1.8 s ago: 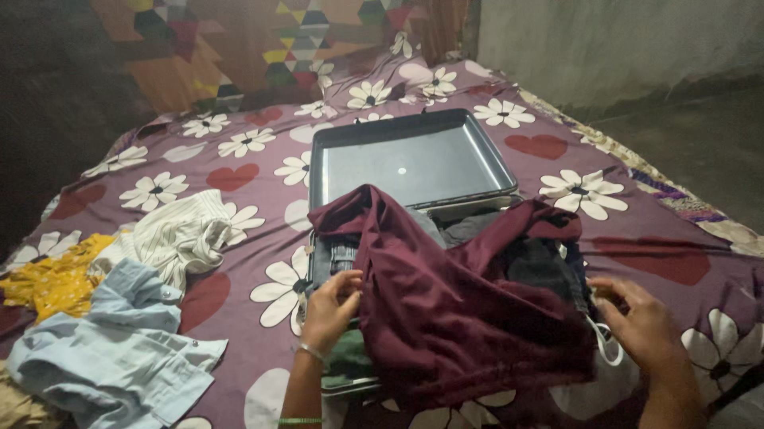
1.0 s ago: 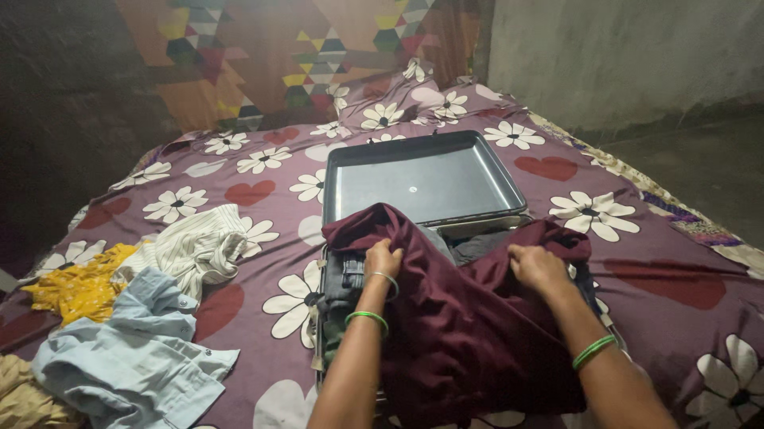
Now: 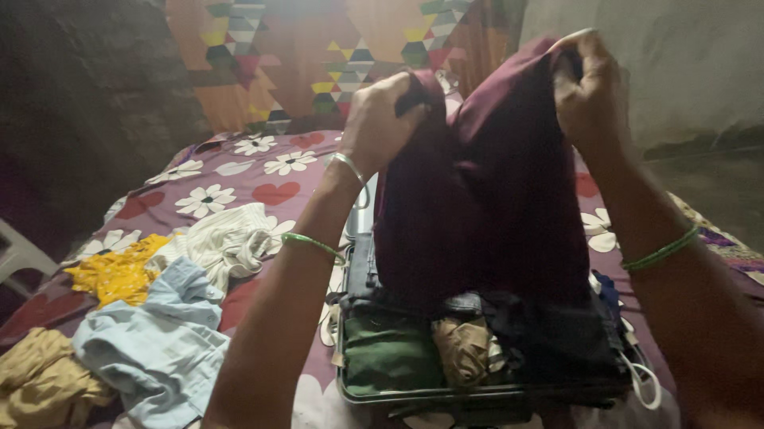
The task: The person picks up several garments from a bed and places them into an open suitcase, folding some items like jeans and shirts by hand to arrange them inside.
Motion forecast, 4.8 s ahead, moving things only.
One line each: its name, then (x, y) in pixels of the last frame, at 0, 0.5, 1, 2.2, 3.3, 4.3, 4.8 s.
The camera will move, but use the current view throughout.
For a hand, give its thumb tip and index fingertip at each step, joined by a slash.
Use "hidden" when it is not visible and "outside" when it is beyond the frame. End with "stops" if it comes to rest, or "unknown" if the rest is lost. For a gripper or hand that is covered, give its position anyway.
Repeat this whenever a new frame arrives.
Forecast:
maroon garment: (483, 191) (430, 195) (324, 196) (236, 265) (250, 289) (240, 305) (240, 305)
left hand: (425, 109)/(413, 92) (357, 97)/(357, 74) (215, 111)/(207, 97) (218, 268)/(193, 247) (282, 341)/(265, 313) (313, 297)/(297, 264) (375, 282)/(365, 241)
right hand: (565, 59)/(558, 54) (530, 57)/(531, 45) (406, 72)/(409, 66) (254, 225)/(253, 207) (279, 331)/(287, 311) (306, 293)/(307, 268) (369, 271)/(373, 242)

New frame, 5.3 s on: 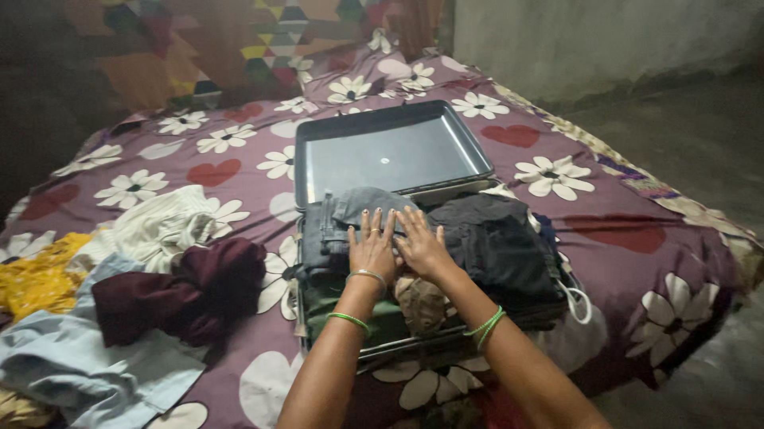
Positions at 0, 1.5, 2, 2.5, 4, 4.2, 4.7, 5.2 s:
black garment: (495, 253) (495, 253) (500, 254) (538, 268) (542, 267) (531, 262) (498, 258) (492, 268)
left hand: (403, 258)/(392, 210) (484, 304)/(458, 261) (485, 302)/(458, 259) (486, 302)/(468, 256) (467, 248)/(465, 235) (427, 230)/(425, 214) (318, 229)/(313, 207) (405, 235)/(411, 228)
right hand: (397, 243)/(399, 213) (478, 292)/(481, 266) (551, 264)/(541, 262) (636, 291)/(613, 263) (636, 290)/(615, 265) stops

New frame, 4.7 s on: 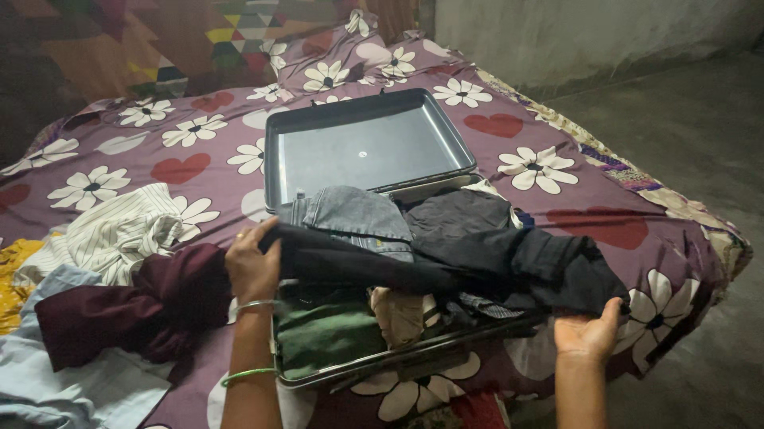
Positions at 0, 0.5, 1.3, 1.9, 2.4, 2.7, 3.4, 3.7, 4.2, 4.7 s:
black garment: (477, 265) (473, 272) (471, 268) (414, 266) (420, 268) (420, 278) (424, 268) (428, 245) (444, 253) (439, 254)
left hand: (280, 241)/(273, 218) (377, 244)/(383, 236) (411, 241)/(402, 222) (256, 241)/(232, 233) (234, 253)/(210, 249) (287, 270)/(268, 250) (398, 287)/(402, 273) (402, 268)/(399, 255) (357, 241)/(348, 213) (393, 294)/(395, 280)
right hand: (621, 298)/(598, 270) (621, 301)/(598, 274) (607, 282)/(600, 265) (480, 277)/(495, 257) (361, 297)/(357, 267) (344, 302)/(334, 277) (458, 241)/(462, 236) (462, 192)/(466, 186) (456, 215)/(451, 195) (461, 290)/(459, 270)

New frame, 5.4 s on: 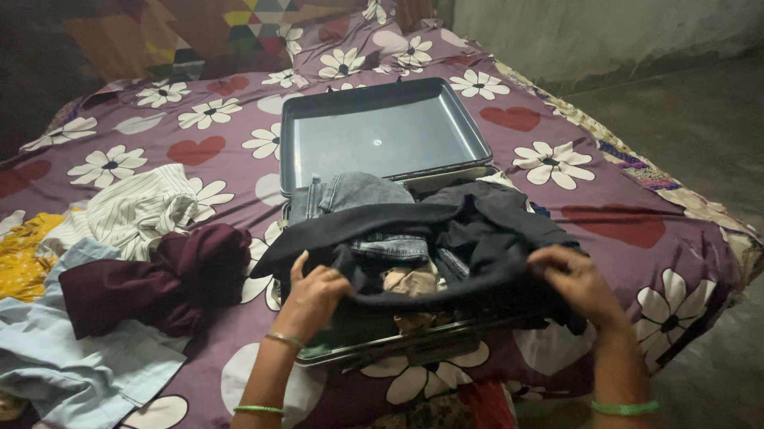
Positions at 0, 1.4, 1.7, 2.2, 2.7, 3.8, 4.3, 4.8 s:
black garment: (466, 250) (483, 270) (490, 271) (489, 261) (481, 262) (459, 274) (471, 234) (450, 199)
left hand: (337, 292)/(349, 292) (466, 229)/(463, 203) (492, 239)/(484, 210) (516, 340)/(527, 301) (510, 359)/(520, 340) (461, 355)/(460, 346) (441, 254)/(436, 222) (370, 110)/(381, 79)
right hand: (540, 273)/(530, 263) (555, 197)/(557, 183) (567, 217)/(562, 205) (595, 301)/(606, 276) (599, 281)/(601, 269) (461, 203)/(463, 193) (460, 152)/(461, 148) (567, 54)/(572, 39)

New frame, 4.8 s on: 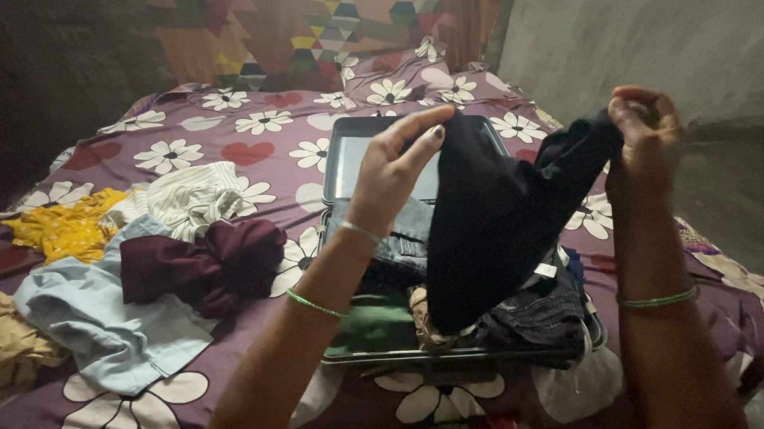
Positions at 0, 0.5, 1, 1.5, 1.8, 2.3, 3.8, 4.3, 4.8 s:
black garment: (495, 220) (491, 239) (470, 265) (400, 247) (316, 228) (181, 218) (182, 304) (201, 319) (200, 328)
left hand: (441, 133)/(453, 110) (473, 137)/(469, 119) (458, 197)/(473, 180) (387, 189)/(393, 166) (294, 170)/(301, 142) (145, 155)/(139, 112) (225, 351)/(212, 319) (253, 389)/(240, 359) (251, 392)/(240, 367)
right hand: (617, 106)/(623, 94) (552, 122)/(539, 116) (490, 173)/(480, 164) (428, 170)/(409, 146) (341, 151)/(320, 125) (193, 160)/(158, 98) (247, 343)/(223, 309) (267, 379)/(250, 344) (270, 374)/(259, 348)

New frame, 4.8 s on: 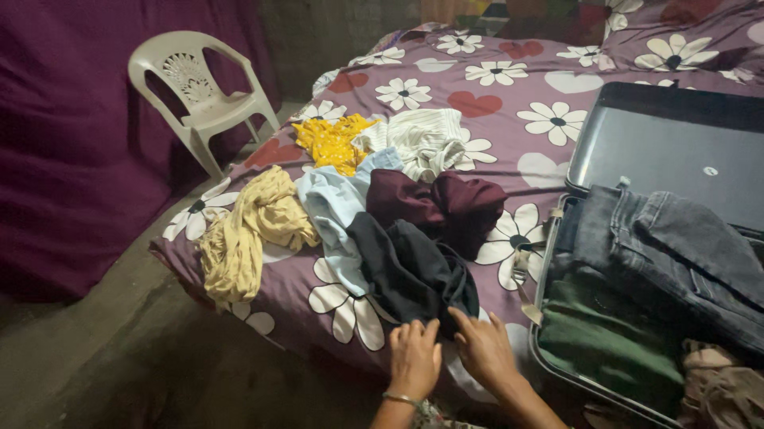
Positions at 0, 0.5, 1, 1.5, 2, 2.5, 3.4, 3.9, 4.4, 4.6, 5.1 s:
small beige garment: (721, 387) (721, 387) (721, 387) (721, 387) (721, 387) (721, 387) (721, 387) (721, 387) (733, 389) (747, 393) outside
left hand: (441, 348)/(436, 321) (442, 344)/(433, 304) (441, 349)/(433, 308) (449, 362)/(439, 319) (472, 382)/(467, 332) (496, 379)/(496, 326) (655, 392)/(668, 344) (678, 377)/(651, 323) (682, 374)/(663, 342) (690, 377)/(676, 345) (753, 331)/(748, 286)
right hand: (458, 339)/(453, 310) (447, 349)/(440, 309) (445, 353)/(441, 315) (457, 365)/(456, 320) (479, 387)/(476, 345) (499, 384)/(501, 340) (665, 403)/(684, 363) (668, 412)/(697, 376) (676, 417)/(709, 379) (682, 417)/(721, 380) outside

